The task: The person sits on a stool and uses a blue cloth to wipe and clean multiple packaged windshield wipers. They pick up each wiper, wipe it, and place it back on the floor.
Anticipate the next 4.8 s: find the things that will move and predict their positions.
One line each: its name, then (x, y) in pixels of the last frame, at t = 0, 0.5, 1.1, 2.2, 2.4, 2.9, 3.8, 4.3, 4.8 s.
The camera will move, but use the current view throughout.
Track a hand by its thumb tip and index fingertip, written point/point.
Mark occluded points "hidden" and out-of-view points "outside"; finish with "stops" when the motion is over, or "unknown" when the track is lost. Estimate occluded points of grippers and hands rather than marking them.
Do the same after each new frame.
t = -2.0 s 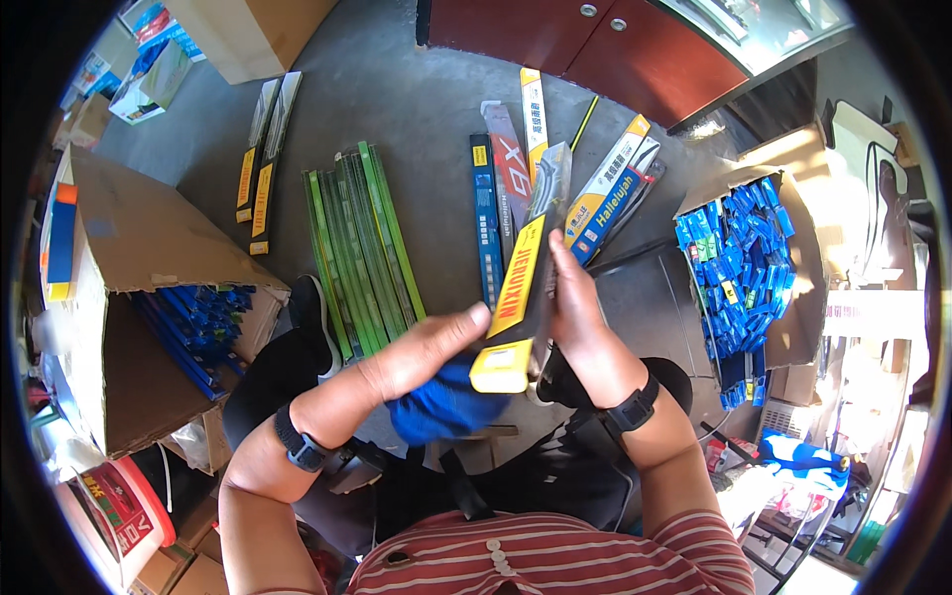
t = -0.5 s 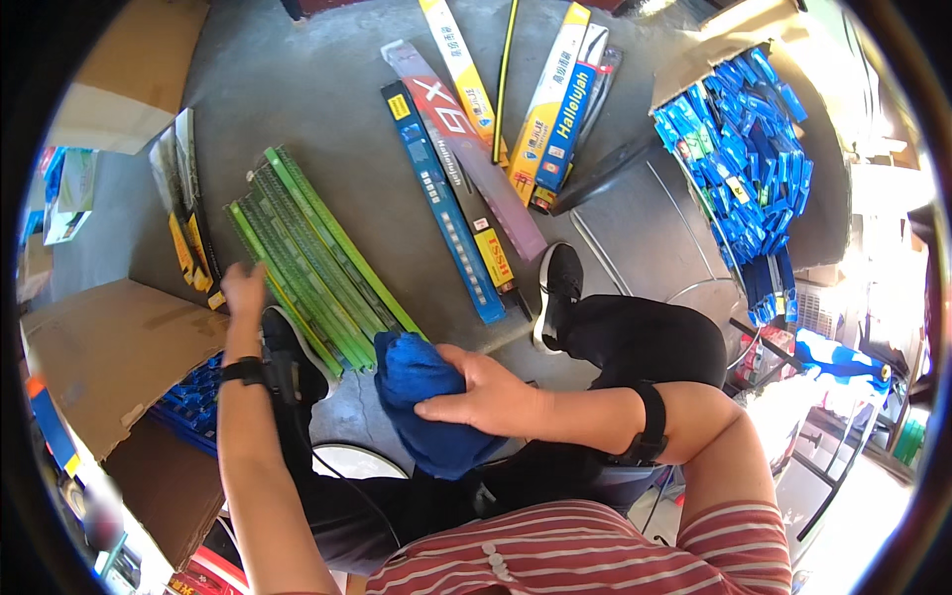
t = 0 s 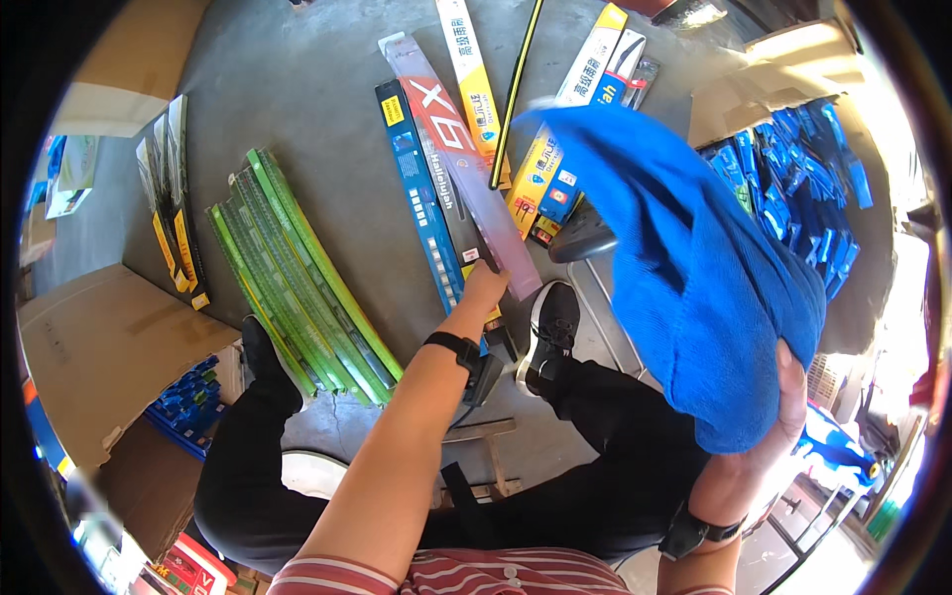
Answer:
blue cloth: (707, 275) (685, 331) (712, 342) (446, 513) (418, 491) (405, 543) (532, 496) (479, 578) (485, 588)
pink X6 wiper package: (458, 161) (421, 161) (254, 264) stops
clear and yellow TSSH wiper package: (454, 208) (454, 208) (454, 223) (140, 347) (112, 381) (93, 355) (67, 403) (170, 342) (187, 337)
black wiper blade: hidden hidden hidden (124, 325) (90, 354) (216, 460) (328, 326) (366, 334) (338, 318)
left hand: (510, 271)/(486, 266) (458, 269)/(446, 264) (485, 284)/(462, 289) (202, 402)/(180, 342) (172, 427)/(151, 375) (94, 364)/(120, 335) (63, 391)/(72, 378) (152, 344)/(204, 325) (173, 344)/(235, 342)
right hand: (790, 347)/(769, 300) (785, 375)/(756, 335) (795, 384)/(771, 343) (412, 500)/(416, 427) (380, 486)/(391, 436) (373, 549)/(377, 516) (514, 494)/(507, 475) (535, 576)/(523, 554) outside/(537, 590)

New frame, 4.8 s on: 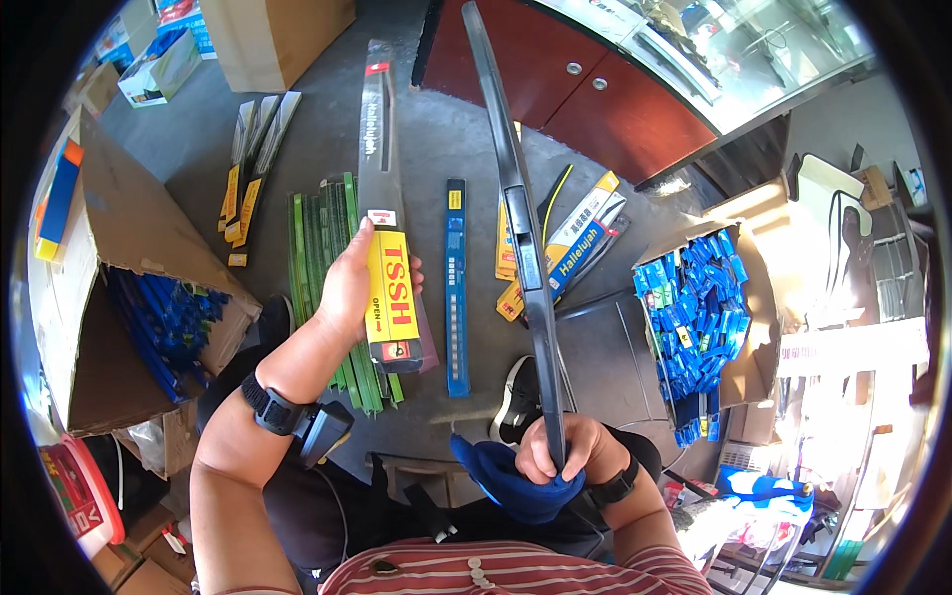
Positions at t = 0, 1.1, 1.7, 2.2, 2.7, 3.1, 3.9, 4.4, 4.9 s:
blue cloth: (513, 479) (508, 465) (510, 466) (510, 467) (518, 466) (508, 463) (482, 456) (514, 381) (504, 326)
clear and yellow TSSH wiper package: (384, 220) (424, 274) (424, 276) (424, 277) (437, 261) (422, 270) stops
black wiper blade: (524, 238) (557, 243) (558, 240) (560, 237) (536, 234) (507, 255) (408, 271) (421, 256) (486, 341)
left hand: (365, 218)/(405, 246) (437, 281)/(433, 293) (441, 288)/(432, 294) (446, 290)/(435, 295) (452, 281)/(443, 285) (441, 276)/(434, 288) (387, 227)/(419, 257) (419, 256)/(424, 272) (474, 380)/(479, 337)
right hand: (573, 482)/(557, 475) (573, 494)/(560, 482) (575, 492)/(560, 482) (573, 491)/(560, 479) (553, 469)/(540, 462) (511, 448)/(501, 440) (454, 457)/(451, 438) (561, 324)/(544, 316) (515, 301)/(547, 274)

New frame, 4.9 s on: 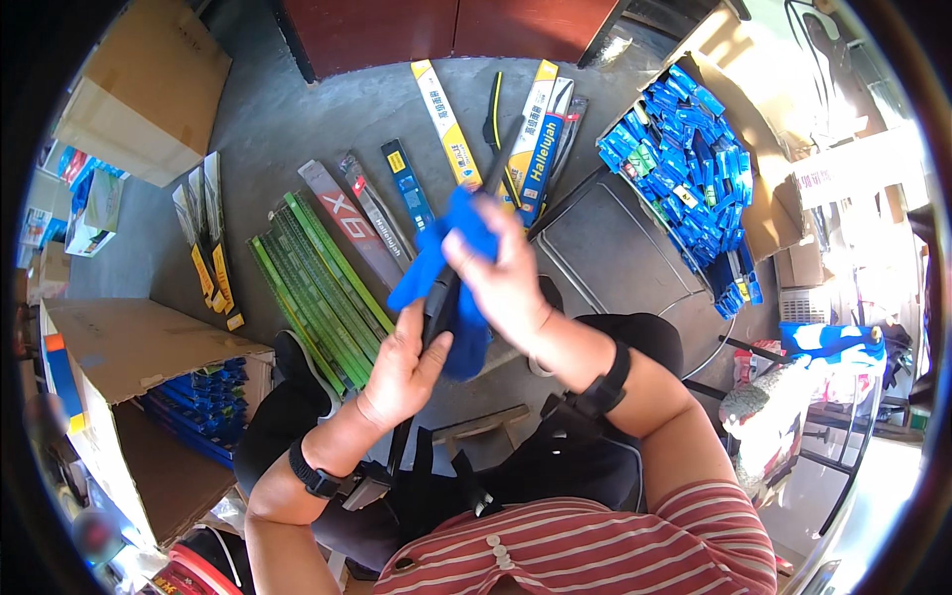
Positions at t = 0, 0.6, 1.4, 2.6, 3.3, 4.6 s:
blue cloth: (451, 275) (430, 314) (383, 407) (541, 286) (573, 234) (507, 259)
black wiper blade: (442, 297) (422, 299) (325, 281) (584, 236) (590, 158) (556, 225)
yellow and white Deerxuan wiper box: (445, 123) (445, 123) (445, 123) (445, 123) (448, 121) (516, 168)
left hand: (446, 342)/(434, 296) (414, 344)/(406, 290) (313, 270)/(316, 267) (423, 254)/(416, 247) (481, 203)/(474, 189) (405, 346)/(368, 296)
right hand: (448, 244)/(473, 200) (410, 327)/(416, 286) (396, 476)/(375, 445) (577, 256)/(557, 253) (628, 259)/(614, 230) (553, 163)/(543, 140)

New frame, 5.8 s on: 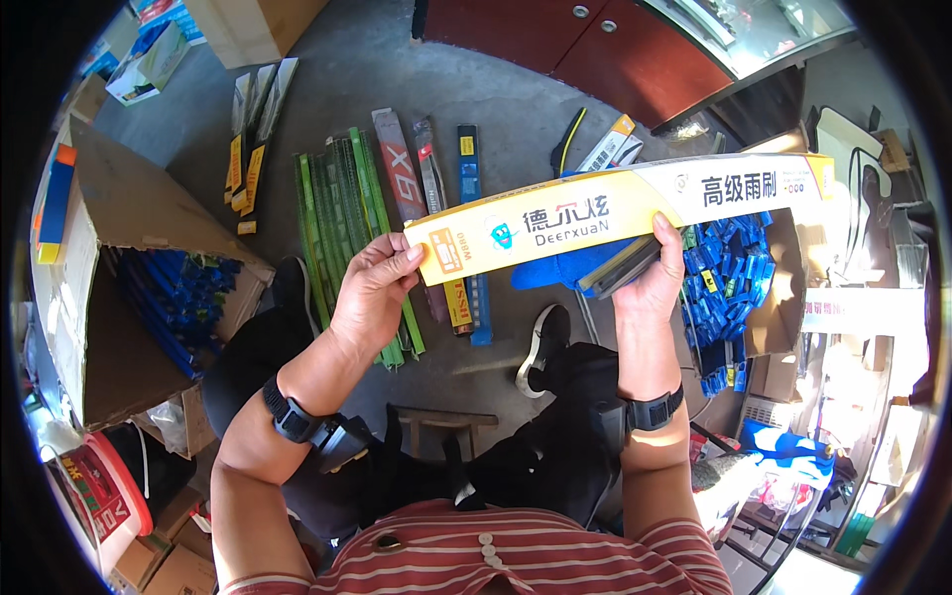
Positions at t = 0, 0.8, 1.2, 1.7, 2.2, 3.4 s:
blue cloth: (573, 268) (553, 268) (559, 271) (551, 288) (516, 239) (627, 338)
black wiper blade: (622, 268) (603, 263) (599, 266) (585, 301) (625, 267) (700, 370)
yellow and white Deerxuan wiper box: (617, 205) (625, 199) (677, 212) (615, 230) (611, 227) (725, 288)
left hand: (417, 245)/(409, 249) (410, 246)/(401, 251) (396, 240)/(401, 223) (419, 256)/(399, 257) (418, 240)/(428, 243) (457, 261)/(474, 238)
right hand: (661, 217)/(649, 190) (642, 215)/(632, 193) (636, 221)/(626, 197) (628, 255)/(643, 225) (619, 241)/(630, 215) (702, 317)/(740, 280)

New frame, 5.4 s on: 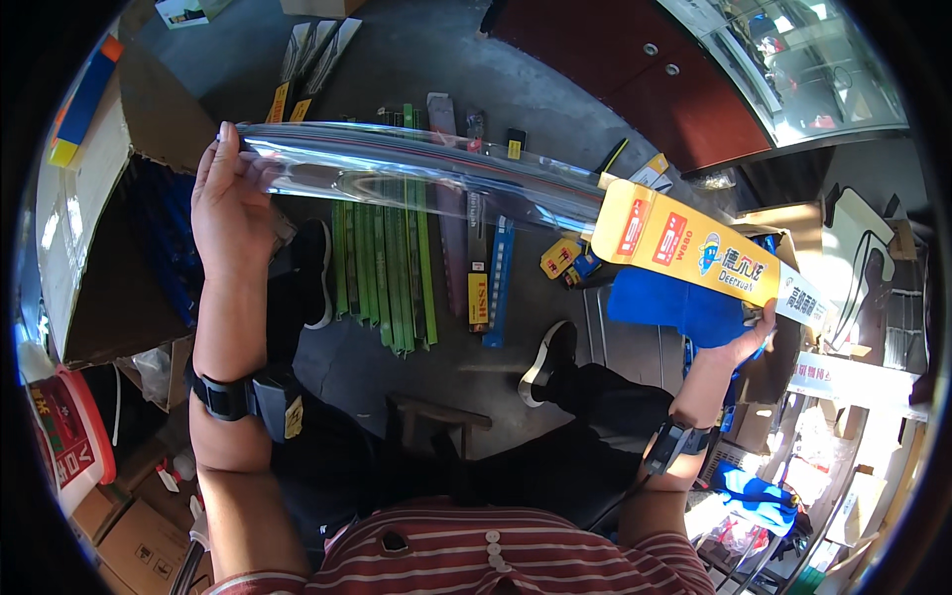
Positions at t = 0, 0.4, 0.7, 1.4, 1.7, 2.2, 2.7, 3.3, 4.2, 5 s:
blue cloth: (672, 305) (669, 291) (664, 287) (639, 256) (622, 253) (620, 257) (553, 278) (555, 284) (538, 332) (603, 300)
black wiper blade: hidden hidden hidden hidden (707, 229) (699, 228) hidden hidden hidden (622, 265)
yellow and white Deerxuan wiper box: (729, 265) (721, 245) (713, 229) (685, 190) (667, 186) (661, 186) (575, 202) (566, 215) (608, 289) (585, 283)
wiper blade in clear plastic sleeve: (431, 171) (411, 173) (394, 175) (364, 167) (348, 165) (364, 165) hidden hidden hidden hidden
left hand: (223, 133)/(240, 128) (208, 133)/(217, 145) (198, 136)/(212, 149) (186, 148)/(195, 163) (192, 145)/(208, 156) (209, 151)/(273, 131) (378, 179)/(436, 159) (433, 199)/(459, 178) (584, 273)/(611, 238) (564, 357)/(582, 295)
right hand: (767, 299)/(752, 271) (766, 287)/(750, 258) (763, 270)/(748, 249) (740, 230)/(720, 205) (716, 217)/(697, 199) (708, 214)/(685, 195) (648, 205)/(624, 184) (630, 215)/(604, 196) (626, 244)/(599, 227) (621, 238)/(597, 225)

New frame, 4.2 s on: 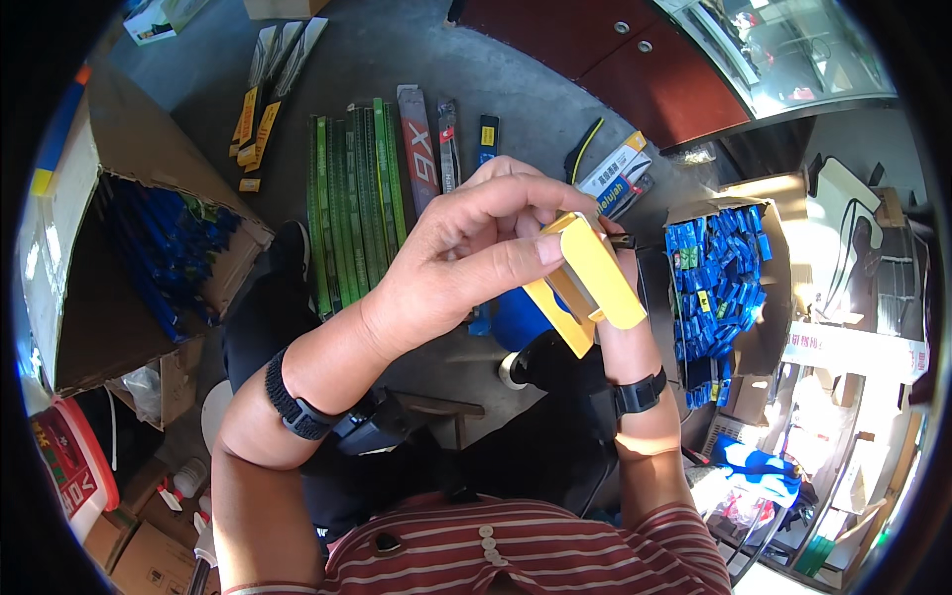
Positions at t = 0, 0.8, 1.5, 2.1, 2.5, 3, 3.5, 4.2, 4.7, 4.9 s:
blue cloth: (521, 317) (586, 280) (575, 289) (579, 280) (566, 290) (581, 282) (569, 288) (571, 291) (558, 304) (550, 315)
black wiper blade: hidden (603, 243) (596, 250) (616, 243) (602, 241) (606, 241) (597, 241) (599, 248) (584, 257) (571, 269)
yellow and white Deerxuan wiper box: (588, 268) (564, 263) (558, 259) (577, 236) (565, 241) (565, 250) (563, 250) (578, 246) (560, 260) (555, 269)
left hand: (554, 250)/(584, 213) (541, 341)/(558, 275) (504, 364)/(534, 284) (472, 321)/(479, 249) (495, 343)/(507, 290) (503, 378)/(540, 302) (485, 355)/(548, 319) (476, 377)/(526, 352) (475, 403)/(529, 307) (475, 395)/(520, 304)
right hand: (605, 221)/(576, 206) (599, 215)/(575, 204) (602, 214)/(580, 203) (636, 209)/(622, 194) (613, 210)/(596, 198) (607, 210)/(586, 199) (606, 212)/(588, 199) (606, 218)/(587, 202) (589, 229)/(567, 216) (583, 240)/(559, 227)

